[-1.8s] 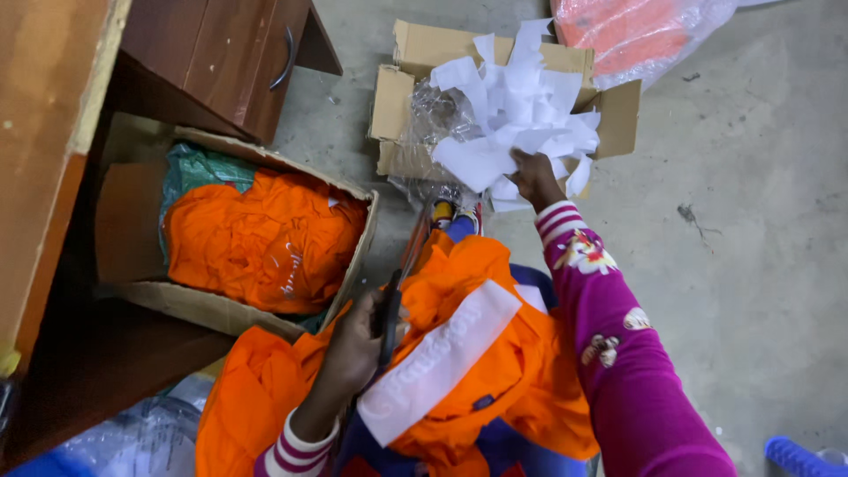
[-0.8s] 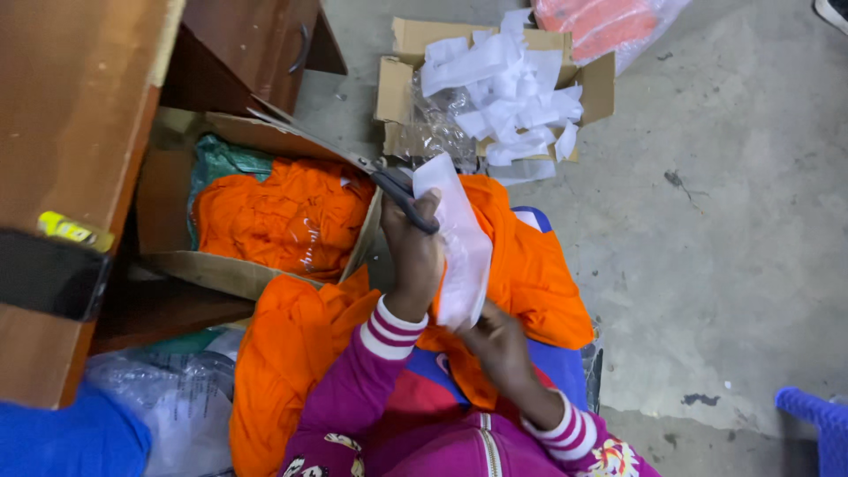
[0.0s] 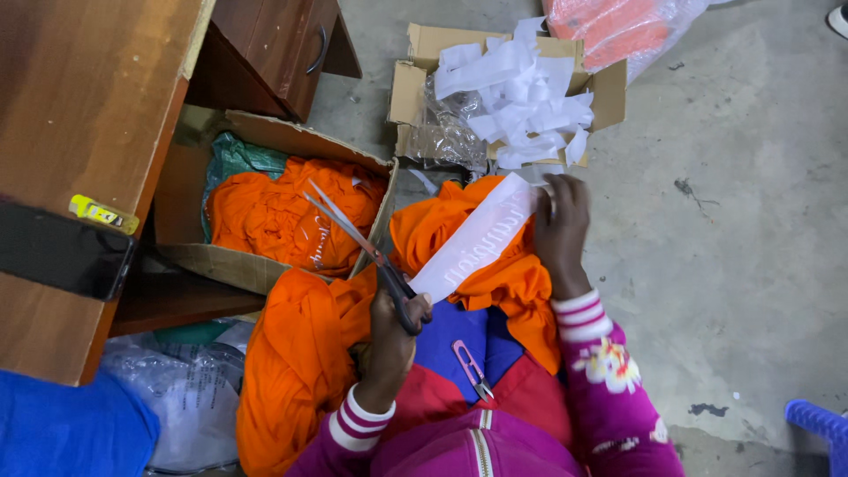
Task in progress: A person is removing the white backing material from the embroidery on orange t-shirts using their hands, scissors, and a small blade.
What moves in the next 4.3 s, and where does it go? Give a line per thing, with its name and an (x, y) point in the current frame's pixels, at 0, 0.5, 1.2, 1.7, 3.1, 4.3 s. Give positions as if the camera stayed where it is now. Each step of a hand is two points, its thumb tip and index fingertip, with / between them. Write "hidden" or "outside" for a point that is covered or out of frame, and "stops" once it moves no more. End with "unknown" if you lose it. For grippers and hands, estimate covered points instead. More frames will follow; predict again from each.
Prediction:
black-handled scissors: (379, 260) (459, 264) (458, 327) (461, 309) (452, 326) (469, 307)
long white backing strip: (474, 240) (498, 224) (527, 227) (515, 236) (512, 271) (508, 301)
left hand: (431, 306)/(413, 291) (481, 322)/(465, 302) (438, 378)/(433, 366) (422, 365)/(418, 347) (421, 383)/(414, 365) (441, 357)/(436, 331)
right hand: (540, 200)/(540, 193) (473, 290)/(474, 285) (543, 270)/(528, 264) (497, 302)/(488, 304) (484, 323)/(482, 321) (500, 323)/(502, 299)

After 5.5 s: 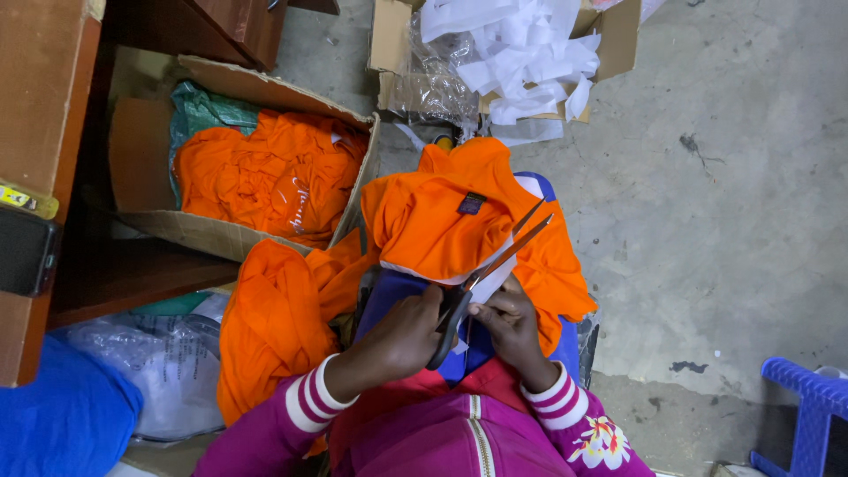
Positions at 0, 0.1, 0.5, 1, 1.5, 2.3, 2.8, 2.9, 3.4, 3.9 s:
black-handled scissors: (470, 282) (472, 281) (477, 224) (485, 173) (187, 293) (422, 337) (461, 328) (469, 319) (480, 356) (480, 356)
orange embroidered t-shirt: (450, 215) (451, 213) (446, 203) (458, 220) (276, 284) (259, 328) stops
orange embroidered t-shirt: (556, 276) (556, 276) (556, 276) (556, 276) (556, 276) (556, 276) (556, 276) (556, 276) (485, 204) (499, 227)
pink thread snips: (466, 344) (466, 344) (466, 344) (466, 344) (466, 344) (466, 344) (466, 344) (466, 344) (472, 317) hidden
long white backing strip: (493, 276) (494, 274) (498, 276) (512, 302) (511, 309) (588, 144) (508, 41) (503, 37) hidden hidden
left hand: (452, 341)/(440, 330) (453, 344)/(441, 335) (470, 272)/(449, 264) (457, 214)/(448, 190) (212, 331)/(197, 320) (388, 369)/(401, 339) (420, 365)/(414, 361) (427, 358)/(425, 356) (457, 337)/(466, 335) (446, 319)/(458, 315)
right hand: (467, 312)/(471, 320) (466, 311)/(470, 318) (491, 295)/(489, 300) (514, 303)/(500, 302) (512, 310)/(495, 312) (590, 150)/(603, 174) (521, 33)/(523, 23) (514, 41)/(515, 24) (502, 211)/(509, 184) (525, 240)/(538, 217)

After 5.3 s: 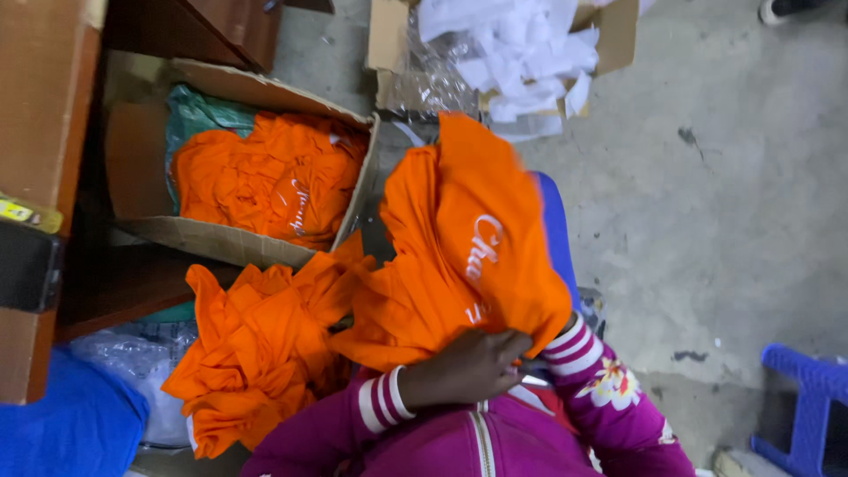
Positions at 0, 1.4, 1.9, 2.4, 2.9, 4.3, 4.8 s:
orange embroidered t-shirt: (464, 252) (499, 260) (499, 259) (486, 257) (494, 258) stops
pink thread snips: hidden (426, 247) (428, 238) (504, 314) (505, 321) (505, 314) (504, 312)
left hand: (523, 380)/(523, 365) (455, 240)/(447, 257) (457, 232)/(450, 249) (510, 326)/(511, 285) (506, 337)/(511, 301) (508, 324)/(517, 294) (505, 322)/(520, 296)
right hand: (508, 276)/(502, 249) (590, 306)/(558, 274) (619, 332)/(572, 292) (526, 313)/(536, 284) (542, 312)/(553, 276) (540, 323)/(562, 286) (537, 318)/(560, 278)

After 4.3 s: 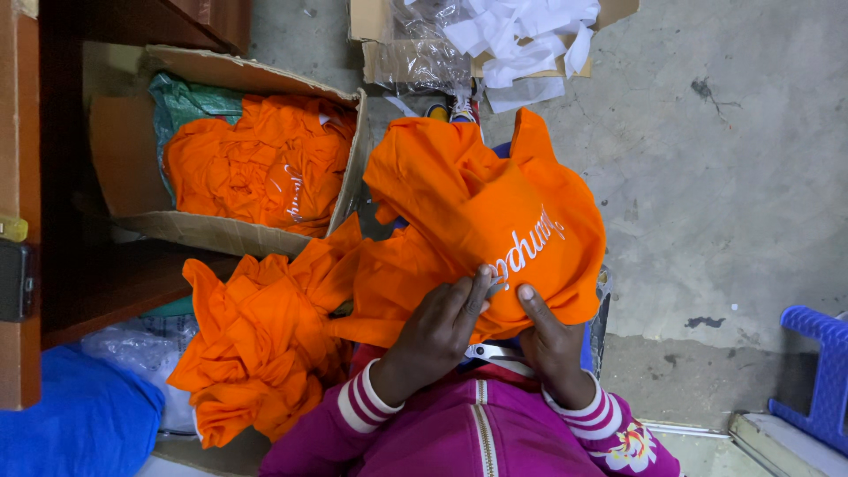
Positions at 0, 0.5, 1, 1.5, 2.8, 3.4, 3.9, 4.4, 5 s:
pink thread snips: (489, 291) (489, 289) (490, 320) hidden hidden (478, 317) (475, 279) stops
left hand: (487, 305)/(494, 273) (485, 302)/(497, 274) (497, 343)/(509, 308) (496, 354)/(508, 351) (494, 349)/(499, 352) (457, 321)/(491, 308) (471, 292)/(475, 263) stops
right hand: (528, 297)/(551, 257) (523, 293)/(546, 249) (530, 280)/(548, 238) (544, 257)/(537, 225) (518, 282)/(515, 262) (530, 277)/(536, 241) (527, 289)/(533, 254) (538, 296)/(547, 264) (530, 291)/(540, 256)

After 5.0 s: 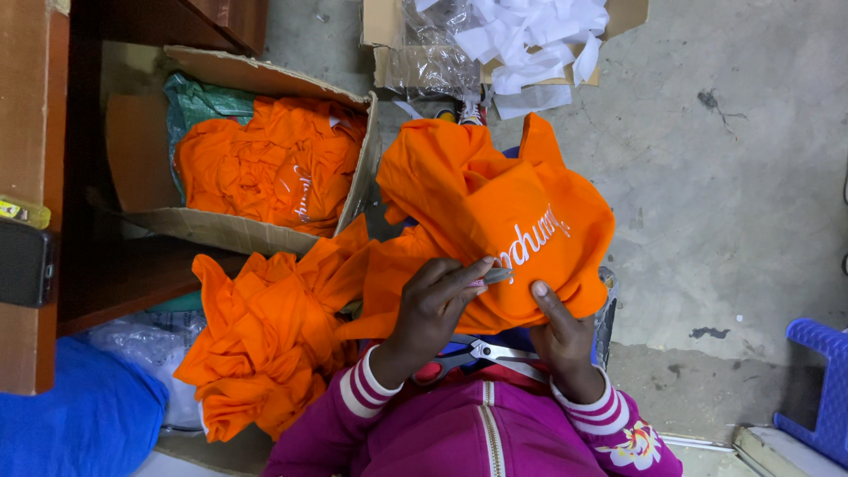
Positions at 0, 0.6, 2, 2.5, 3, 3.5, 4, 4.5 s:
orange embroidered t-shirt: (490, 225) (490, 227) (483, 225) (473, 231) (468, 232) (471, 224) (468, 228) (472, 231)
pink thread snips: (490, 278) (492, 279) hidden (459, 375) stops
yellow lighter: (23, 212) (23, 212) (23, 212) (23, 212) (373, 250) (464, 291) (445, 300) (453, 300)
left hand: (484, 291)/(491, 261) (483, 291)/(491, 261) (486, 390)/(512, 385) (125, 208)/(43, 204) (338, 269)/(333, 240) (465, 313)/(474, 307) (445, 280)/(453, 326) (453, 280)/(463, 321)
right hand: (539, 288)/(550, 253) (542, 290)/(558, 251) (543, 246)/(554, 205) (507, 303)/(505, 284) (495, 295)/(494, 251) (503, 299)/(504, 269) (499, 306)/(506, 275) (499, 310)/(507, 278)

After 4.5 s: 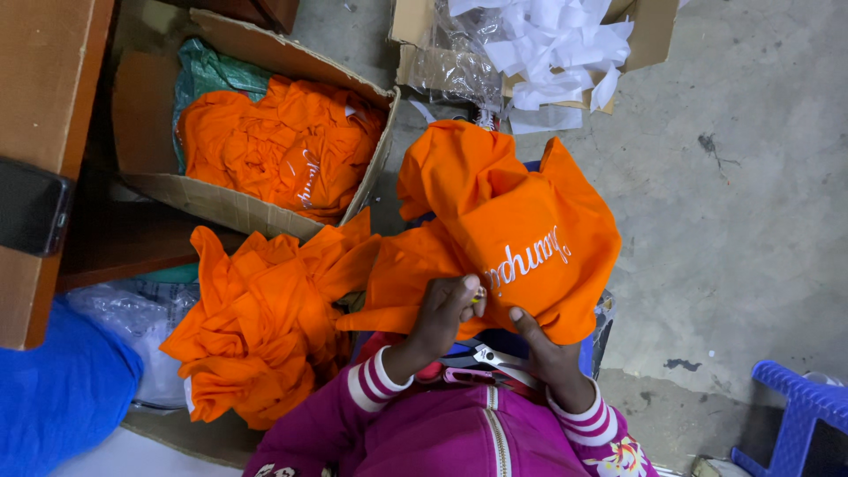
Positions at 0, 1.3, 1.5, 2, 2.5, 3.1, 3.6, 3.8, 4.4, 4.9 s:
orange embroidered t-shirt: (501, 236) (503, 233) (504, 233) (504, 233) (494, 231) (499, 230) (501, 224) (504, 218) (491, 206) (472, 203)
yellow lighter: (474, 301) (471, 297) (481, 294) (485, 291) (486, 288) (525, 393) (505, 379) stops
left hand: (479, 281)/(481, 323) (477, 276)/(479, 323) (484, 277)/(480, 320) (484, 273)/(482, 314) (513, 308)/(512, 313) (509, 399)/(506, 398) (535, 335)/(531, 261) (491, 282)/(506, 236) (445, 254)/(463, 246) (512, 278)/(522, 273)
right hand: (518, 317)/(530, 285) (518, 312)/(536, 280) (519, 311)/(542, 279) (520, 311)/(539, 281) (487, 341)/(485, 338) (577, 244)/(576, 213) (541, 292)/(515, 283) (518, 317)/(494, 274) (549, 276)/(534, 259) (589, 239)/(566, 237)

